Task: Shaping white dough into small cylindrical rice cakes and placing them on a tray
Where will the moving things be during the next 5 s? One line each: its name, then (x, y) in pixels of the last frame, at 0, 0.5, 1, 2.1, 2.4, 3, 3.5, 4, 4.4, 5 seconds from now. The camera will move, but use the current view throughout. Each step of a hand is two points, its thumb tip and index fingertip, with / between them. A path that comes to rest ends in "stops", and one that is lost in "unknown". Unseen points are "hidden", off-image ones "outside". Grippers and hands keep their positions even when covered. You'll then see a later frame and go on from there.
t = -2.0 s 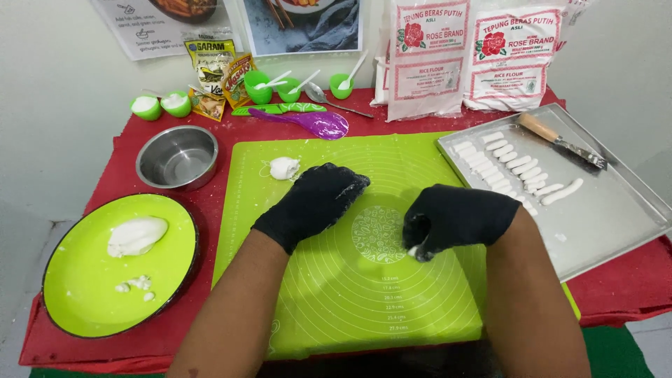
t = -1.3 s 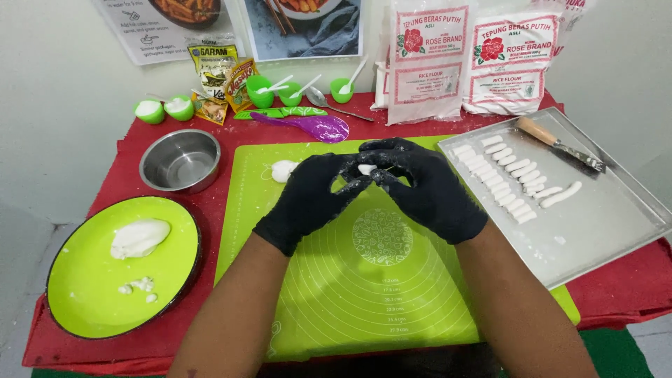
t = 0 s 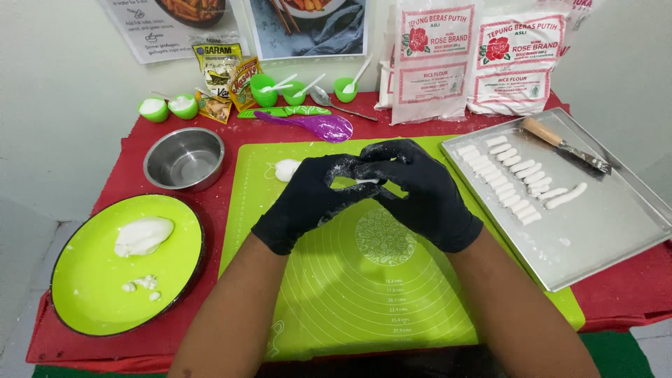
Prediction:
small white dough piece: (366, 182) (362, 174) (359, 171) (364, 186) (362, 185) (363, 187) (363, 188) (359, 165) (351, 180) (352, 157)
left hand: (381, 187)/(374, 166) (373, 181)/(367, 168) (374, 175)/(367, 168) (370, 181)/(367, 179) (378, 191)/(369, 180) (371, 184)/(363, 186) (370, 186)/(369, 190) (369, 177)/(358, 152) (357, 169)/(348, 187) (368, 163)/(360, 148)
right hand: (359, 179)/(359, 173) (354, 175)/(344, 150) (347, 186)/(342, 149) (353, 190)/(353, 172) (349, 189)/(351, 176) (347, 195)/(348, 178) (354, 193)/(357, 179) (363, 172)/(360, 149) (357, 179)/(355, 149) (360, 173)/(361, 139)

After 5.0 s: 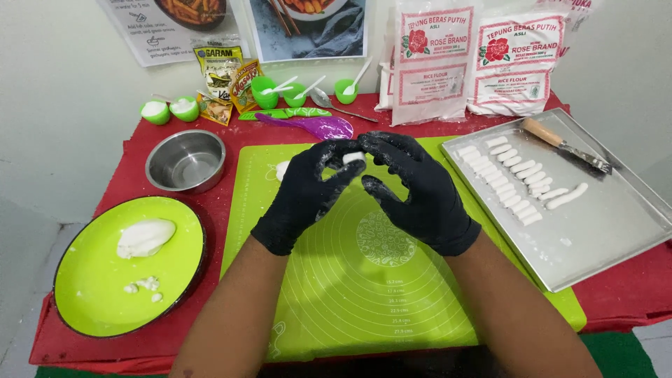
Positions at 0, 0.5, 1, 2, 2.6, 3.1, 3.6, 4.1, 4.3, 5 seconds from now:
small white dough piece: (353, 159) (362, 185) (379, 176) (351, 175) (351, 159) (358, 160) (359, 178) (366, 168) (356, 170) (352, 172)
left hand: (368, 164)/(360, 149) (365, 163)/(362, 190) (369, 172)/(370, 160) (357, 179)/(356, 159) (363, 162)/(358, 152) (357, 160)/(356, 156) (372, 183)/(364, 161) (377, 177)/(370, 156) (364, 173)/(362, 166) (366, 174)/(361, 169)
right hand: (361, 174)/(361, 141) (351, 187)/(356, 156) (368, 180)/(373, 174) (384, 164)/(385, 185) (378, 165)/(384, 186) (378, 166)/(382, 186) (371, 174)/(372, 178) (366, 174)/(368, 159) (361, 174)/(362, 162) (358, 181)/(357, 164)

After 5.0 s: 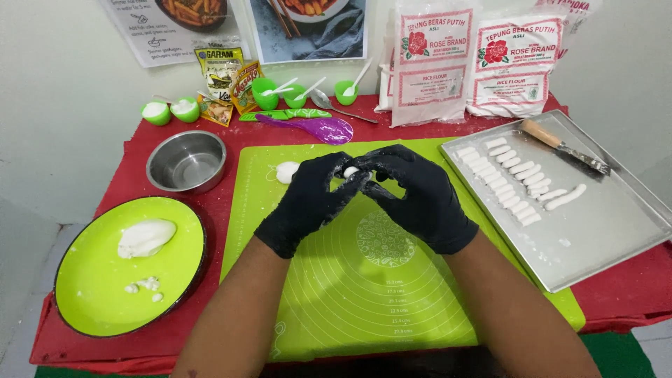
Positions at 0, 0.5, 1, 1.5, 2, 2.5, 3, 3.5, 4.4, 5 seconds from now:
small white dough piece: (353, 172) (364, 174) (359, 167) (363, 168) (363, 166) (365, 161) (363, 159) (358, 155) (369, 174) (368, 166)
left hand: (366, 174)/(361, 169) (360, 170)/(356, 188) (364, 168)/(359, 160) (365, 164)/(362, 157) (364, 165)/(358, 164) (365, 167)/(359, 157) (363, 166)/(354, 149) (356, 158)/(349, 140) (372, 182)/(368, 164) (370, 174)/(363, 157)
right hand: (358, 181)/(358, 164) (359, 176)/(356, 160) (367, 171)/(364, 156) (364, 173)/(362, 157) (362, 175)/(359, 154) (373, 166)/(367, 147) (371, 165)/(368, 143) (369, 170)/(366, 151) (357, 187)/(367, 156) (364, 176)/(366, 153)

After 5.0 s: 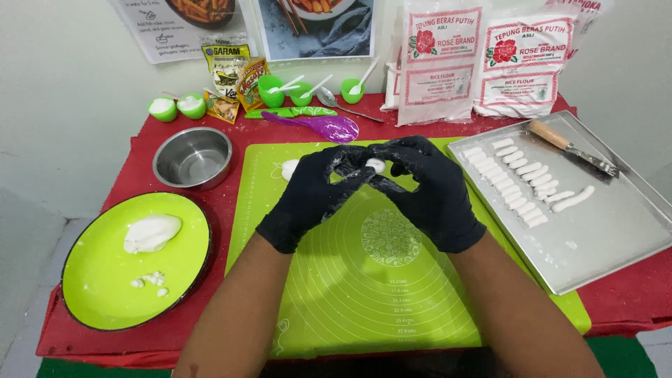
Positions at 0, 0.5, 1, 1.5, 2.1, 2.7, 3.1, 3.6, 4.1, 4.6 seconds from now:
small white dough piece: (375, 165) (376, 172) (373, 177) (369, 171) (375, 172) (371, 167) (372, 168) (378, 166) (371, 182) hidden
left hand: (376, 173)/(369, 156) (373, 172)/(368, 169) (375, 175)/(367, 178) (379, 176)/(376, 163) (359, 169)/(364, 162) (373, 175)/(367, 153) (375, 174)/(368, 153) (363, 153)/(358, 142) (359, 147)/(357, 140) (353, 140)/(353, 138)
right hand: (371, 174)/(373, 152) (366, 178)/(367, 159) (368, 179)/(367, 166) (362, 178)/(366, 157) (367, 178)/(369, 159) (370, 173)/(370, 155) (367, 175)/(373, 153) (374, 170)/(371, 154) (367, 188)/(365, 169) (357, 214)/(347, 202)

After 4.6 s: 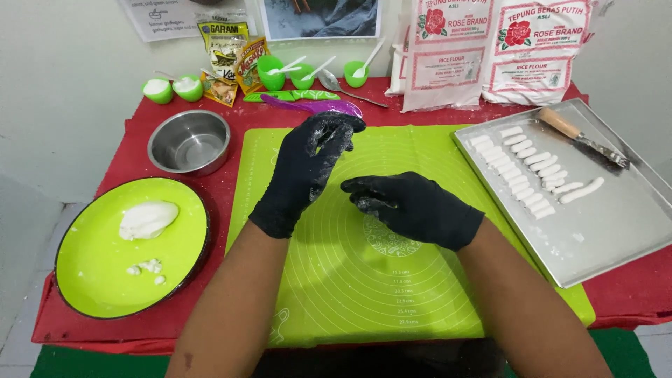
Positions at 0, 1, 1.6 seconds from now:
right hand: (360, 204)/(349, 192) (360, 191)/(362, 181) (382, 200)/(362, 190)

